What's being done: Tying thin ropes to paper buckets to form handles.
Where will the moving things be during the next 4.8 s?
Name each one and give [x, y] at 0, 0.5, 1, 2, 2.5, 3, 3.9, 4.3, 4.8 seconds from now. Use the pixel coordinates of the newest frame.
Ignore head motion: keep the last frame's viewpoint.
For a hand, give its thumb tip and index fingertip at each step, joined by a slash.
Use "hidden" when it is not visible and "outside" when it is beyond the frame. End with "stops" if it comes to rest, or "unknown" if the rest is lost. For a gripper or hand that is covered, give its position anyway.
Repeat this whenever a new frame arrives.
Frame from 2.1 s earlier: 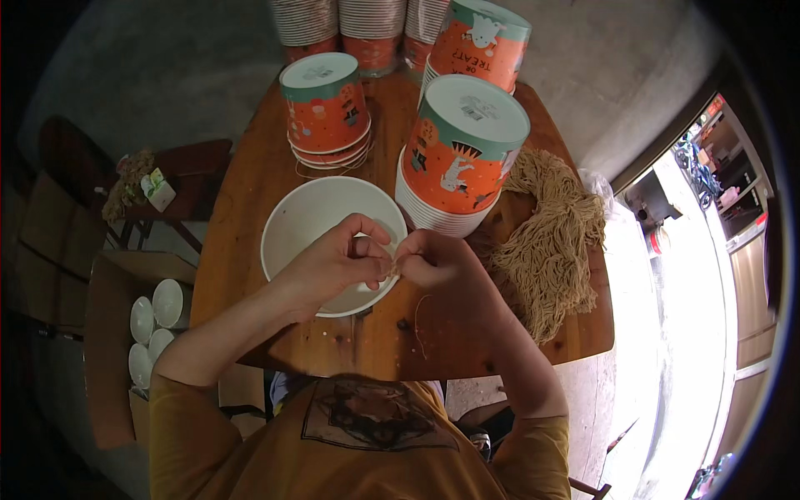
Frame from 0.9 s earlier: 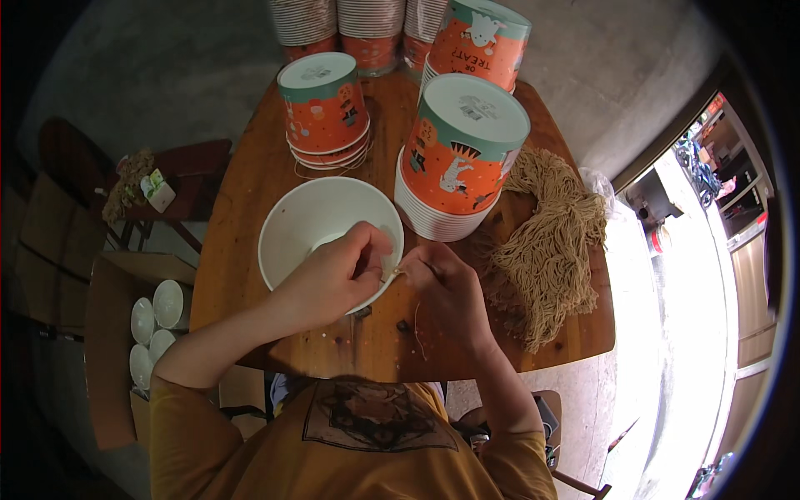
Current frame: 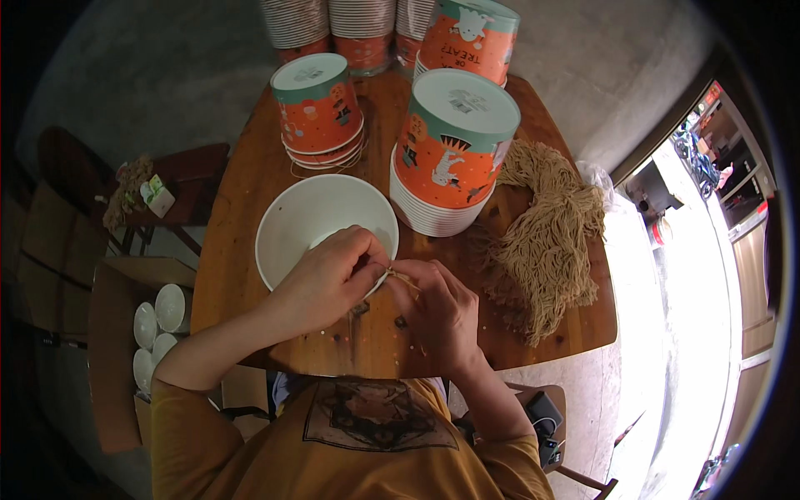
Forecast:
orange and teal paper bucket: [326, 241] [330, 238] [331, 233] [367, 241] [364, 237] [350, 237] [334, 235] stops
thin tan rope: [402, 278] [398, 281] [407, 284] [352, 251] [344, 263] [385, 216] [388, 227] stops
left hand: [375, 269]/[372, 263] [374, 266]/[368, 263] [361, 302]/[352, 279] [329, 280]/[325, 272] [327, 305]/[330, 294] [273, 244]/[281, 235] [382, 306]/[385, 301] [400, 297]/[421, 277] [358, 260]/[361, 243]
right hand: [390, 283]/[404, 267] [396, 288]/[405, 277] [429, 296]/[428, 288] [360, 255]/[361, 250] [355, 244]/[362, 243] [456, 207]/[437, 205] [466, 225]/[452, 220] [408, 293]/[408, 256] [412, 287]/[420, 284]

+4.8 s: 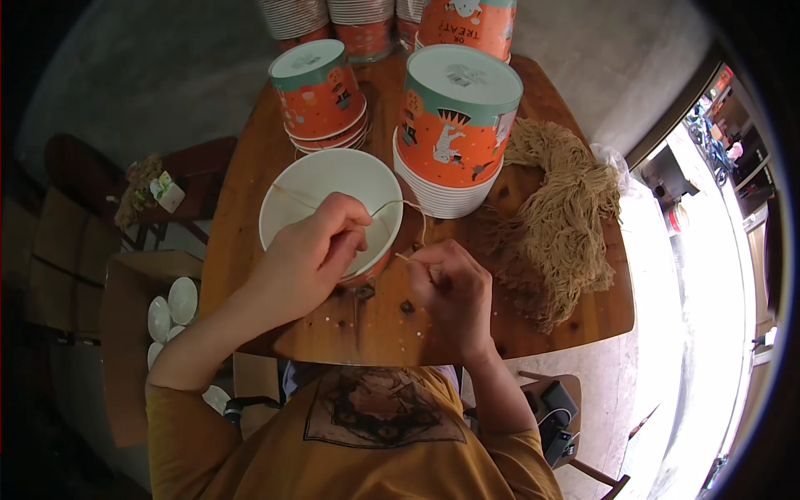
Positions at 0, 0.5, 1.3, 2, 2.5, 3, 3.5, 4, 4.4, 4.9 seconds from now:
orange and teal paper bucket: [331, 217] [324, 214] [326, 210] [319, 217] [313, 215] [315, 216] [320, 216] [329, 218] [330, 219] [336, 219]
thin tan rope: [385, 205] [369, 209] [370, 208] [391, 211] [366, 209] [367, 219] [394, 212] [385, 217] [402, 230] [397, 251]
left hand: [356, 241]/[359, 224] [342, 277]/[363, 236] [340, 277]/[368, 237] [369, 246]/[362, 244] [349, 212]/[346, 217] [364, 239]/[371, 222] [377, 227]/[379, 234] [388, 244]/[394, 247] [392, 244]/[397, 245] [395, 240]/[402, 236]
right hand: [414, 269]/[422, 266] [394, 267]/[401, 259] [379, 258]/[385, 249] [384, 256]/[391, 253] [386, 238]/[390, 217] [371, 227]/[371, 228] [412, 261]/[403, 244] [396, 219]/[399, 218] [411, 249]/[418, 245] [386, 261]/[400, 255]

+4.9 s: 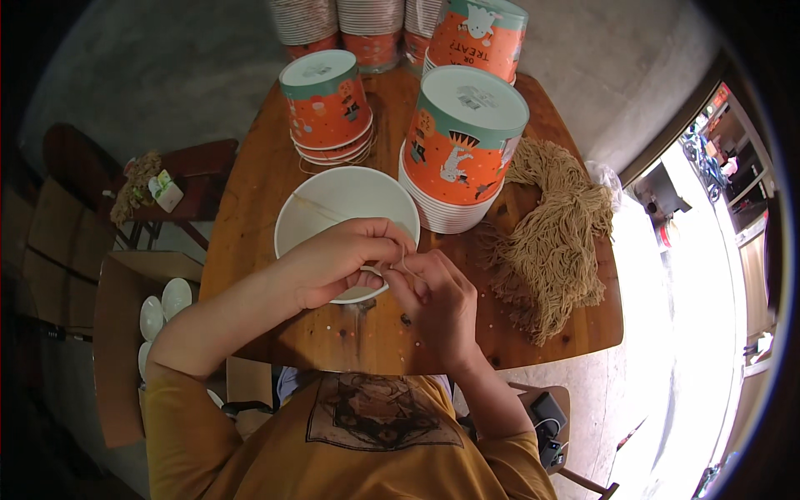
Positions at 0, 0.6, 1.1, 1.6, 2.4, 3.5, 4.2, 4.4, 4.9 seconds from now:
left hand: [401, 254]/[408, 251] [397, 257]/[395, 244] [396, 259]/[407, 238] [395, 265]/[396, 252] [392, 261]/[386, 254] [387, 261]/[398, 250] [392, 260]/[398, 259] [389, 259]/[392, 250] [389, 253]/[388, 244]
right hand: [392, 274]/[406, 269] [430, 264]/[430, 254] [404, 265]/[411, 255] [408, 266]/[419, 264] [406, 276]/[411, 267] [403, 270]/[414, 266] [401, 267]/[408, 264] [405, 263]/[415, 259] [403, 266]/[415, 263]

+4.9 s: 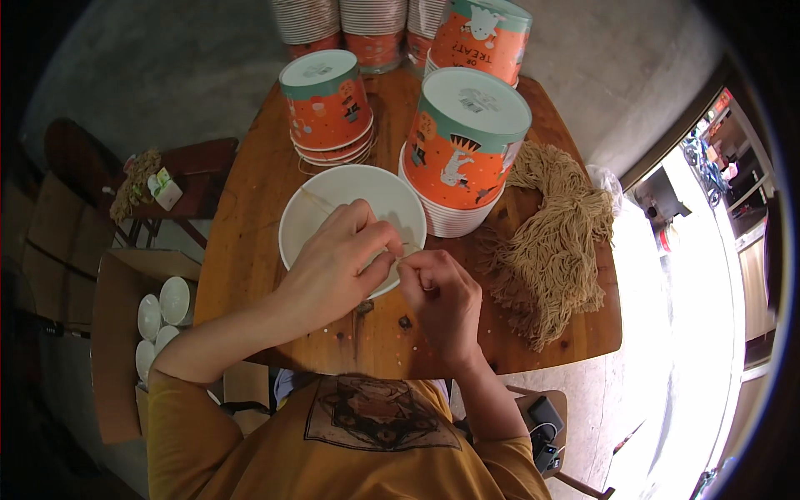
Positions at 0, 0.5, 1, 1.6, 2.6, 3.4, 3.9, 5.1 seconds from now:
thin tan rope: [400, 254] [398, 255] [393, 250] [396, 255] [400, 256] [406, 259] [405, 259] [421, 258]
left hand: [388, 257]/[387, 248] [389, 264]/[388, 258] [386, 265]/[392, 233] [387, 268]/[396, 230] [393, 258]/[396, 225] [398, 261]/[403, 226] [401, 272]/[412, 233] [402, 270]/[401, 263]
right hand: [402, 270]/[414, 268] [399, 275]/[411, 271] [399, 273]/[414, 269] [403, 269]/[415, 266] [412, 266]/[420, 251] [411, 273]/[422, 263] [414, 268]/[426, 262] [421, 278]/[432, 270]

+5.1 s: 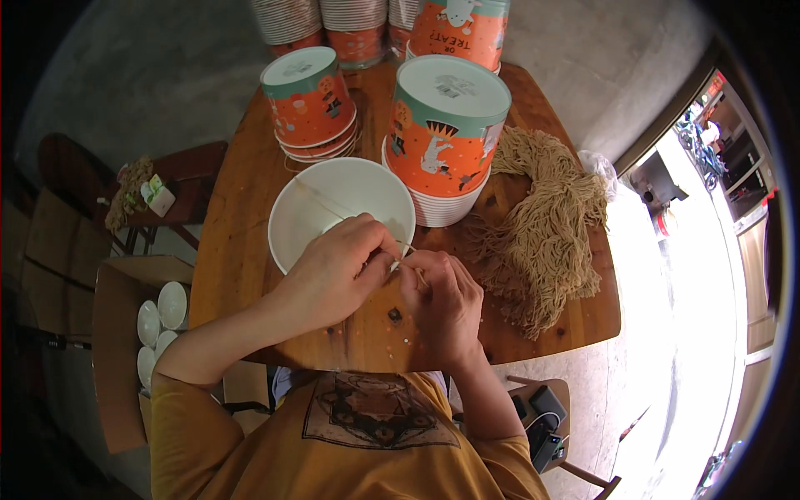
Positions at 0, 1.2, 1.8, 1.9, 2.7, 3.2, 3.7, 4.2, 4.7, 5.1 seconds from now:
orange and teal paper bucket: [341, 225] [359, 227] [349, 222] [347, 223] [275, 219] [317, 65] [312, 89] stops
thin tan rope: [404, 247] [385, 184] [363, 207] [364, 207] hidden hidden hidden hidden hidden hidden
orange and teal paper bucket: [446, 125] [446, 125] [446, 125] [446, 125] [446, 125] [446, 125] [446, 125] [438, 109] [438, 37] [327, 183]
left hand: [385, 261]/[383, 254] [328, 287]/[327, 276] [330, 272]/[324, 268] [329, 279]/[323, 273] [233, 223]/[237, 200] [206, 218]/[207, 198] [389, 219]/[363, 169] [414, 203]/[380, 145] [405, 212]/[375, 152] [280, 265]/[281, 239]
right hand: [406, 269]/[415, 260] [368, 242]/[375, 234] [358, 224]/[369, 224] [360, 226]/[369, 227] [338, 237]/[343, 227] [334, 112]/[332, 120] [423, 131]/[439, 91] [427, 104]/[433, 86] [557, 67]/[603, 46] [498, 204]/[498, 208]

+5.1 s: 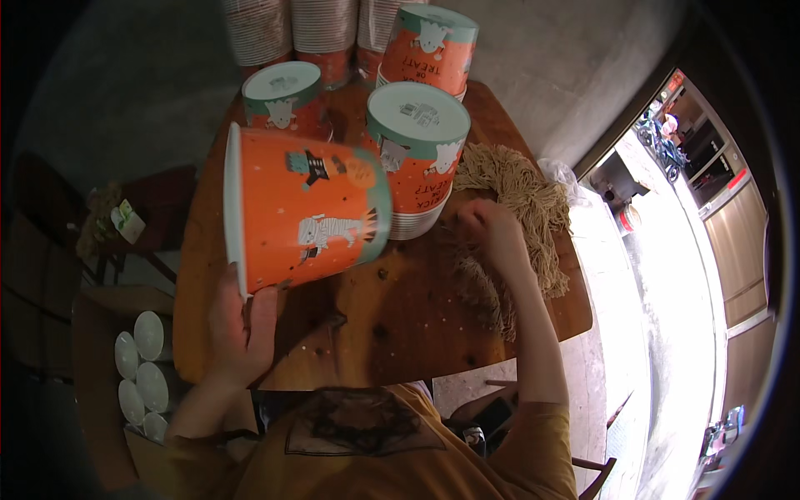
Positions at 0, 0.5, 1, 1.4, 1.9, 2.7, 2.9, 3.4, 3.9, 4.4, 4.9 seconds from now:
orange and teal paper bucket: [306, 210] [298, 244] [306, 239] [303, 240] [304, 240] [304, 242] [304, 242] [304, 241] [296, 245] [299, 247] [303, 248]
thin tan rope: hidden hidden [424, 277] [424, 287] [423, 290] [424, 307] [421, 310] [419, 310] [430, 292] [431, 270] [447, 250]
left hand: [269, 292]/[268, 267] [329, 297]/[323, 279] [331, 320]/[347, 283] [336, 319]/[333, 309] [331, 324]/[332, 314] [329, 295]/[338, 267] [327, 293]/[340, 265] [337, 276]/[341, 273] [333, 258]/[329, 251] [330, 270]/[343, 242] [350, 251]/[352, 257]
right hand: [463, 218]/[463, 221] [439, 228]/[444, 227] [350, 307]/[344, 309] [349, 316]/[341, 315] [347, 323]/[342, 322] [350, 293]/[364, 288] [344, 290]/[360, 283] [340, 289]/[354, 280] [359, 279]/[372, 268] [341, 262]/[343, 262] [364, 274]/[365, 259]

